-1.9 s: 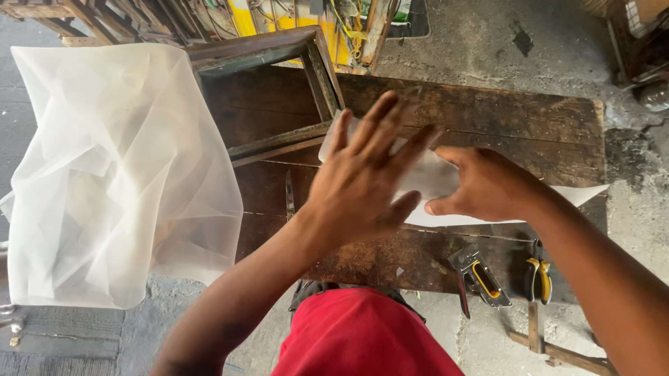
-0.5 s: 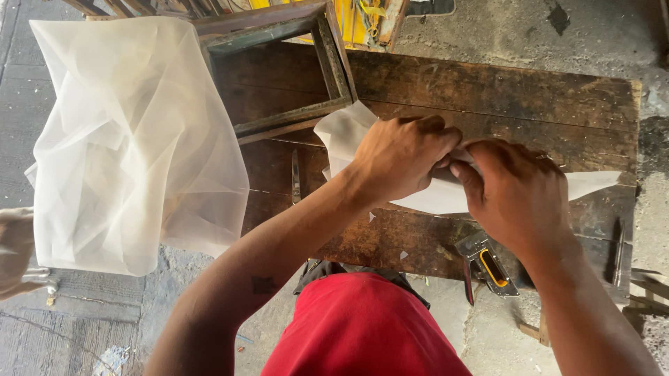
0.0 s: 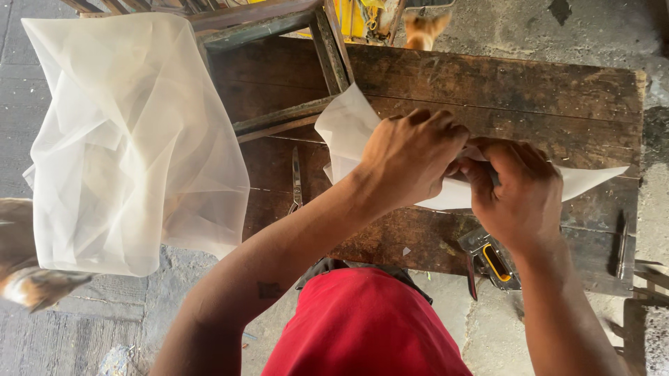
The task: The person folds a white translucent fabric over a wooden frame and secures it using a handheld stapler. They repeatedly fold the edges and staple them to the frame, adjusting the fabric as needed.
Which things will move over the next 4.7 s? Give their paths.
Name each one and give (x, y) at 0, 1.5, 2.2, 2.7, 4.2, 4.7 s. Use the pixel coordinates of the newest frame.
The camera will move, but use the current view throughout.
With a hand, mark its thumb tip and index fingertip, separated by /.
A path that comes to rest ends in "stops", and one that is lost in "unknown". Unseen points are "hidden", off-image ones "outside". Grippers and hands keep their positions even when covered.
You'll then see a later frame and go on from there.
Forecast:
wooden frame covered in white mesh fabric: (452, 180) (450, 177) (452, 174) (452, 174) (461, 168) (456, 175)
left hand: (448, 160)/(449, 140) (434, 160)/(445, 149) (434, 156)/(445, 143) (434, 157)/(441, 143) (446, 140)/(429, 145) (437, 157)/(428, 151)
right hand: (465, 157)/(472, 150) (478, 148)/(475, 162) (483, 146)/(478, 160) (486, 150)/(473, 156) (435, 228)/(438, 216) (428, 203)/(411, 227)

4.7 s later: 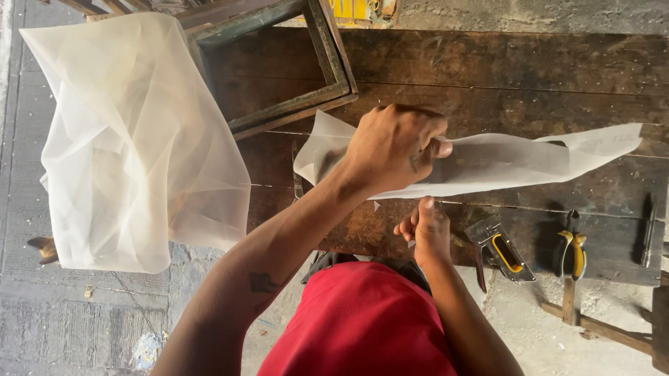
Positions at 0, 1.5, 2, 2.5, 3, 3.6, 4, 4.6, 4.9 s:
wooden frame covered in white mesh fabric: (456, 166) (450, 177) (452, 176) (453, 178) (453, 178) (454, 179) (452, 181) (454, 189) (453, 201)
red and yellow staple gun: (499, 252) (499, 252) (499, 252) (499, 252) (499, 252) (499, 252) (500, 247) (480, 293) (460, 266)
left hand: (435, 148)/(425, 142) (432, 161)/(435, 149) (429, 159)/(432, 152) (432, 158)/(435, 154) (434, 155)/(426, 151) (450, 156)/(409, 159) (446, 164)/(425, 162) (467, 171)/(440, 175) (468, 181)/(442, 178)
right hand: (431, 194)/(416, 219) (457, 168)/(461, 160) (465, 146)/(478, 156) (470, 145)/(479, 154) (468, 154)/(471, 159) (484, 243)/(486, 233) (465, 267)/(503, 237) (483, 308)/(484, 322) (477, 306)/(496, 337)

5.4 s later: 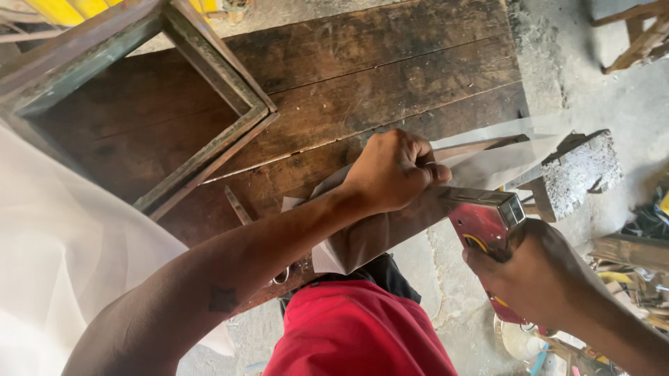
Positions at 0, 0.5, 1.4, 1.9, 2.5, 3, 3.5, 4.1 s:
wooden frame covered in white mesh fabric: (431, 198) (432, 190) (414, 180) (409, 174) (375, 177) (367, 186) stops
red and yellow staple gun: (493, 245) (492, 274) (452, 210) stops
left hand: (445, 172)/(424, 180) (441, 168)/(418, 174) (414, 175)/(425, 142) (406, 170)/(413, 145) (438, 160)/(432, 139) (452, 161)/(446, 142) (438, 150)/(444, 136) (437, 160)/(450, 147)
right hand: (472, 259)/(510, 292) (485, 282)/(497, 293) (429, 197)/(438, 170) (469, 178)/(458, 128) (460, 160)/(452, 144) (462, 157)/(461, 139) (461, 150)/(462, 138) (458, 141)/(462, 139)

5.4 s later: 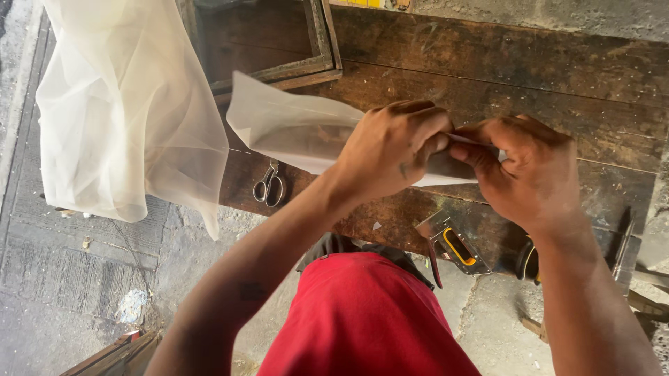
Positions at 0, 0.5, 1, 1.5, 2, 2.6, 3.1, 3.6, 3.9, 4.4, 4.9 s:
wooden frame covered in white mesh fabric: (345, 141) (362, 146) (367, 178) (361, 184) (347, 135) (349, 135) (348, 135) (347, 138) (365, 146) (372, 155) (379, 167)
red and yellow staple gun: (453, 245) (453, 245) (453, 245) (453, 245) (453, 245) (453, 245) (453, 245) (453, 245) (453, 245) (454, 249) (446, 258)
left hand: (437, 136)/(439, 135) (445, 187)/(441, 142) (436, 209)/(416, 188) (441, 208)/(428, 195) (436, 192)/(445, 152) (445, 164)/(444, 157) (451, 163)/(441, 149) (444, 157)/(436, 145) (452, 162)/(433, 143) (453, 173)/(425, 144) (469, 186)/(441, 158)
right hand: (456, 139)/(467, 146) (458, 149)/(465, 156) (443, 179)/(454, 175) (447, 179)/(457, 188) (460, 166)/(462, 159) (465, 154)/(470, 159) (464, 148)/(469, 156) (467, 153)/(469, 158) (537, 150)/(563, 118) (414, 263)/(449, 236) (433, 258)/(442, 254)

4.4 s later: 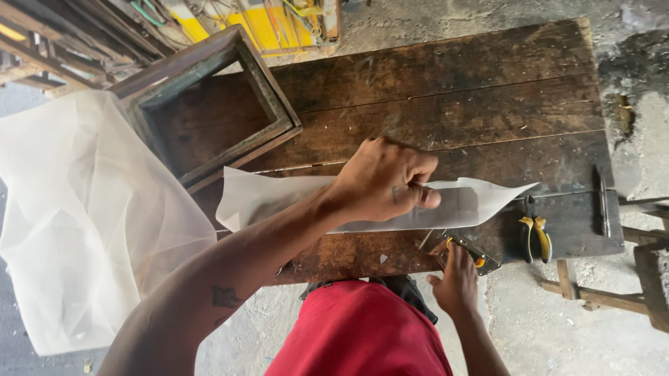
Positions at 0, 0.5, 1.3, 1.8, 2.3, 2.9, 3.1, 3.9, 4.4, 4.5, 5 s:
wooden frame covered in white mesh fabric: (361, 206) (370, 212) (397, 224) (402, 222) (380, 201) (363, 219) (356, 213) (396, 161) (404, 168) (408, 170) (436, 176)
red and yellow staple gun: (460, 253) (457, 266) (498, 295) (515, 289) (472, 269) (465, 256) (473, 253) (450, 265) stops
left hand: (440, 200)/(405, 182) (458, 206)/(423, 188) (478, 201)/(448, 184) (483, 190)/(450, 178) (460, 189)/(434, 177) (414, 277)/(430, 201) (410, 250)/(409, 202) (344, 237)/(344, 227) (322, 372)/(332, 311) (327, 375)/(337, 313) (384, 207)/(359, 140)
right hand: (427, 276)/(450, 240) (444, 267)/(450, 260) (479, 294)/(508, 317) (502, 284)/(522, 306) (450, 269)/(471, 269) (439, 252)/(472, 236) (425, 248)/(442, 235) (460, 216)/(462, 149) (424, 213)/(424, 135) (426, 213)/(428, 138) (443, 219)/(444, 154)

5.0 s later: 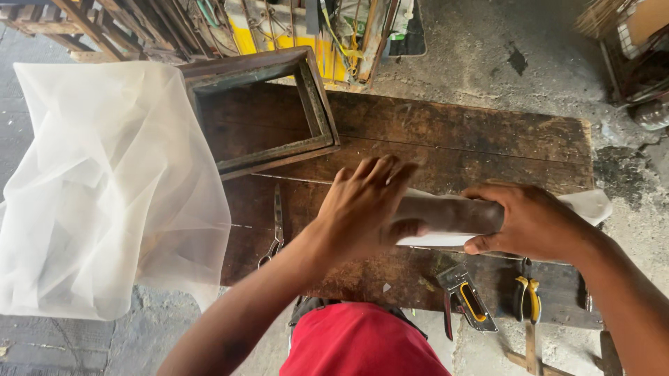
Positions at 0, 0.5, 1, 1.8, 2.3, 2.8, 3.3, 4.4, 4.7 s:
wooden frame covered in white mesh fabric: (460, 217) (460, 220) (459, 226) (449, 228) stops
left hand: (418, 233)/(409, 168) (411, 222)/(406, 186) (414, 204)/(404, 182) (399, 201)/(402, 188) (396, 203)/(403, 196) (401, 205)/(411, 197) (401, 205)/(414, 194) (402, 206)/(409, 199) (404, 207)/(409, 199)
right hand: (462, 257)/(469, 200) (430, 245)/(428, 188) (424, 222)/(443, 203) (421, 204)/(434, 195) (422, 201)/(434, 198) (423, 199)/(435, 199) (427, 194)/(437, 202) (437, 196)/(440, 205) (440, 197)/(443, 205)

